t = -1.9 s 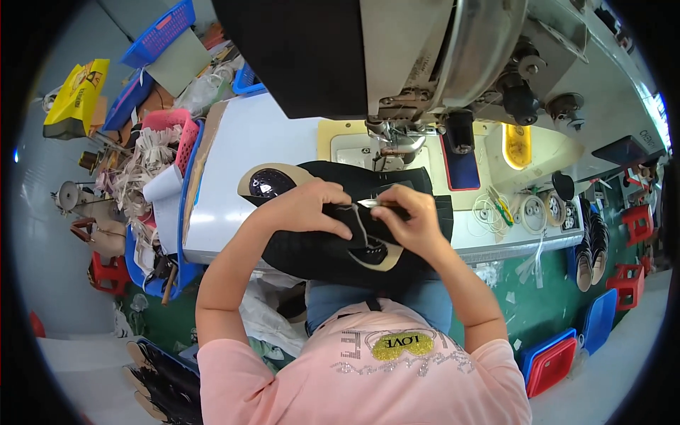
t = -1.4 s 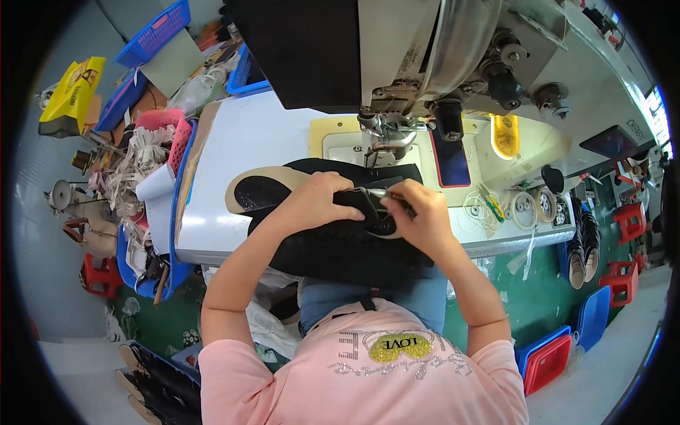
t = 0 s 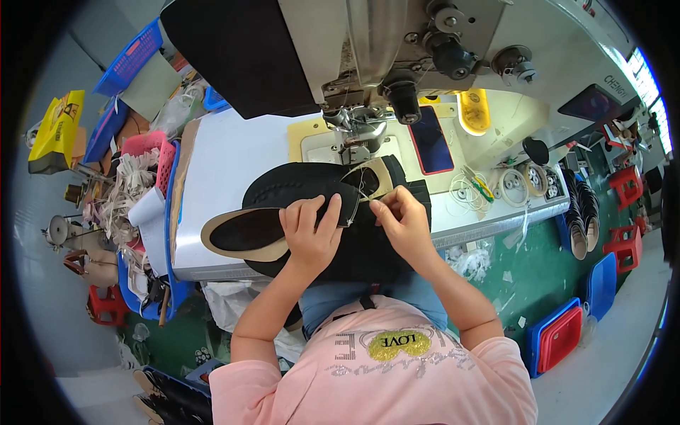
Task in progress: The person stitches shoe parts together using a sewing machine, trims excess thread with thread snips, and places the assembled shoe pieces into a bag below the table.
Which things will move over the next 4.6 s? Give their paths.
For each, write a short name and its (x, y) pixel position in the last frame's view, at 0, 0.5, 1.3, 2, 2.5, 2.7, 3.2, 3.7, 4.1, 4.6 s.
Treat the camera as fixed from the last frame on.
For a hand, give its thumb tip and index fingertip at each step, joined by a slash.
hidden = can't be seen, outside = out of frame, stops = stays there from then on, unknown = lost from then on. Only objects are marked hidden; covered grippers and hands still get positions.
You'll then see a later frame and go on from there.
metal thread snips: (380, 207) (392, 197) (427, 254) (406, 267) (385, 210) (384, 219) (391, 206) (385, 216) (392, 232) (386, 236)
black shoe piece with beige lining: (303, 218) (268, 226) (280, 317) hidden hidden hidden hidden hidden hidden hidden
black shoe piece with beige lining: (358, 244) (358, 244) (328, 238) (340, 229) (316, 220) (315, 216) (296, 203) (269, 221) (277, 235) (276, 239)
left hand: (331, 219)/(337, 198) (276, 229)/(271, 210) (268, 306)/(275, 307) (361, 221)/(354, 182) (349, 209)/(339, 207) (356, 212)/(345, 212) (343, 188)/(325, 188) (340, 210)/(329, 209) (340, 232)/(333, 227) (339, 236)/(336, 224)
right hand: (371, 204)/(384, 210) (393, 206)/(402, 207) (408, 256)/(407, 255) (389, 261)/(397, 255) (363, 224)/(371, 221) (366, 236)/(379, 225) (363, 208)/(381, 208) (360, 220)/(373, 215) (374, 234)/(382, 230) (371, 237)/(380, 232)

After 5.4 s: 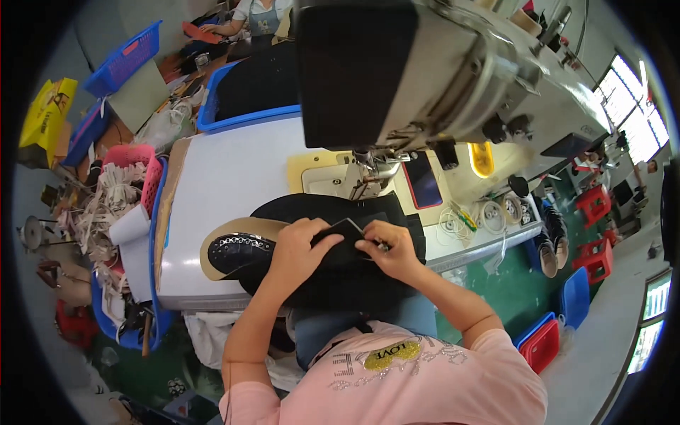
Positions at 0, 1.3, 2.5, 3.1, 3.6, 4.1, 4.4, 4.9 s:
metal thread snips: (381, 245) (385, 196) (368, 210) (421, 236) (412, 291) (407, 293) (406, 288) (380, 260)
black shoe piece with beige lining: (292, 253) (315, 185) (322, 178) (318, 173) (210, 348) hidden hidden hidden
black shoe piece with beige lining: (340, 285) (340, 285) (340, 285) (340, 285) (327, 275) (329, 266) (350, 257) (317, 248)
left hand: (339, 239)/(328, 233) (357, 178)/(339, 144) (346, 178)/(337, 150) (351, 157)/(341, 131) (155, 327)/(184, 328) (312, 322)/(310, 317) (366, 229)/(351, 218) (353, 250)/(344, 247)
right hand: (358, 246)/(368, 243) (359, 197)/(363, 206) (373, 192)/(381, 185) (399, 236)/(410, 238) (394, 300)/(392, 297) (386, 297)/(386, 291) (388, 287)/(380, 278) (365, 272)/(375, 262)

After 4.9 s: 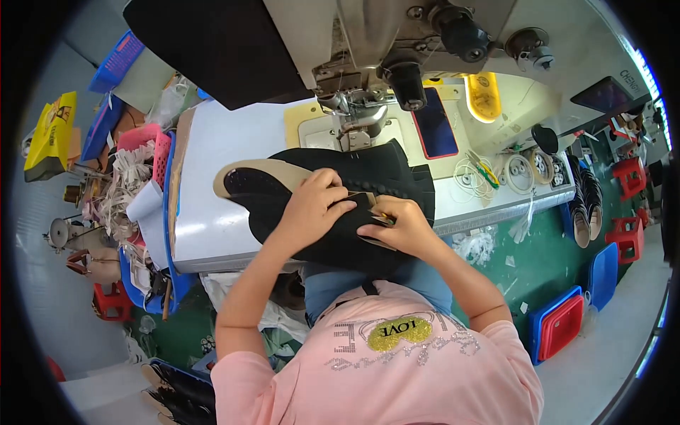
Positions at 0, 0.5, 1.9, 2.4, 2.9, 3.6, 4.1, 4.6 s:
metal thread snips: (381, 218) (387, 204) (380, 201) (356, 180) (362, 154) (420, 237) (406, 262) (401, 243)
black shoe piece with beige lining: (303, 207) (288, 198) (296, 140) (305, 142) (295, 127) (213, 306) hidden hidden
black shoe piece with beige lining: hidden (320, 188) (320, 188) (320, 188) (320, 188) (336, 201) (334, 210) (341, 209)
left hand: (350, 206)/(342, 203) (350, 187)/(333, 186) (334, 129)/(328, 108) (336, 135)/(331, 111) (340, 110)/(332, 88) (173, 284)/(201, 285) (334, 205)/(325, 184) (376, 185)/(366, 162)
right hand: (362, 231)/(377, 220) (362, 207)/(382, 206) (367, 181)/(371, 158) (369, 172)/(368, 156) (361, 154)/(381, 142) (396, 242)/(394, 240) (388, 247)/(384, 241) (391, 245)/(381, 236)

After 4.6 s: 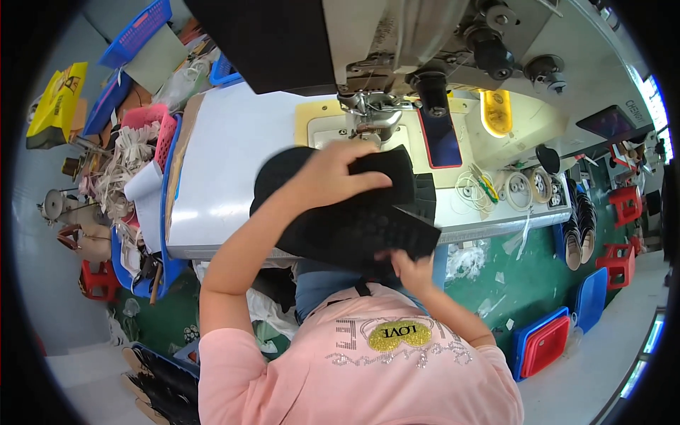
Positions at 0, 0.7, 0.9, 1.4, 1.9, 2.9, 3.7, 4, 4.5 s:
metal thread snips: (399, 247) (393, 217) (404, 205) (393, 152) (396, 154) (361, 163) (417, 269) (418, 269) (414, 274)
black shoe piece with beige lining: (345, 207) (316, 206) (301, 198) (303, 141) (310, 135) (314, 124) (308, 143) (223, 298) hidden
left hand: (383, 187)/(375, 164) (368, 202)/(354, 198) (359, 187)/(339, 185) (352, 131)/(335, 122) (355, 127)/(343, 124) (350, 116)/(354, 93) (338, 106)/(339, 98) (187, 263)/(215, 271) (333, 264)/(335, 256)
right hand: (389, 248)/(380, 239) (374, 222)/(388, 219) (375, 204)/(393, 208) (358, 152)/(365, 165) (363, 148)/(371, 157) (377, 160)/(378, 136) (409, 266)/(412, 264) (398, 272)/(397, 269) (394, 271)/(397, 261)

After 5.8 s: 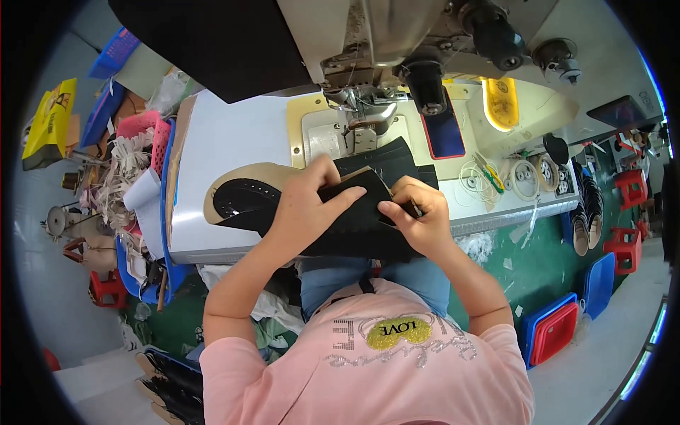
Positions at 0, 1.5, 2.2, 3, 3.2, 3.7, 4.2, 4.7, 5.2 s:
metal thread snips: (412, 208) (367, 179) (357, 154) (440, 241) (444, 236) (441, 274) (403, 217) (410, 211) (396, 148)
black shoe piece with beige lining: (297, 207) (300, 138) (301, 118) (223, 296) (265, 294) hidden hidden hidden hidden
black shoe piece with beige lining: (356, 242) (356, 242) (356, 242) (353, 209) (351, 210) (353, 227) (315, 212) (295, 203) (303, 144)
left hand: (360, 191)/(338, 191) (348, 117)/(338, 105) (344, 95)/(337, 79) (183, 268)/(215, 278) (258, 294)/(263, 291) (398, 190)/(393, 171) (368, 213)/(355, 209) (356, 200)/(337, 194) (338, 130)/(326, 122)
right hand: (380, 205)/(398, 209) (375, 164)/(377, 133) (369, 150)/(373, 139) (421, 247)/(428, 251) (423, 242)/(427, 242) (421, 258)/(421, 255) (384, 232)/(391, 222) (380, 209)/(394, 209) (355, 151)/(363, 162)

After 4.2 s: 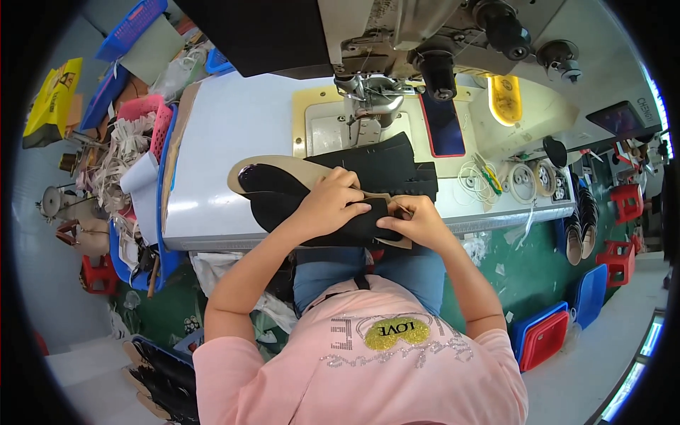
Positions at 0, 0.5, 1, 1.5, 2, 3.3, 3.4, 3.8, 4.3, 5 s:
metal thread snips: (402, 212) (409, 205) (399, 141) (398, 141) (367, 168) (431, 242) (437, 238) (443, 231) (434, 257) (403, 213)
black shoe piece with beige lining: (313, 202) (295, 191) (307, 132) (307, 121) (313, 126) (297, 148) (244, 190) (274, 276) hidden hidden
black shoe piece with beige lining: (372, 168) (372, 168) (372, 168) (372, 168) (372, 168) (352, 201) (354, 200) (353, 199) (358, 209) (319, 198)
left hand: (367, 206)/(354, 201) (357, 191)/(338, 184) (343, 120)/(330, 113) unknown
right hand: (381, 226)/(388, 216) (380, 201)/(393, 202) (358, 141)/(366, 154) (364, 136)/(373, 144) (381, 159)/(384, 123) (415, 241)/(418, 239) (417, 240)/(420, 241) (420, 234)/(423, 230) (409, 244)/(407, 239) (382, 221)/(392, 215)

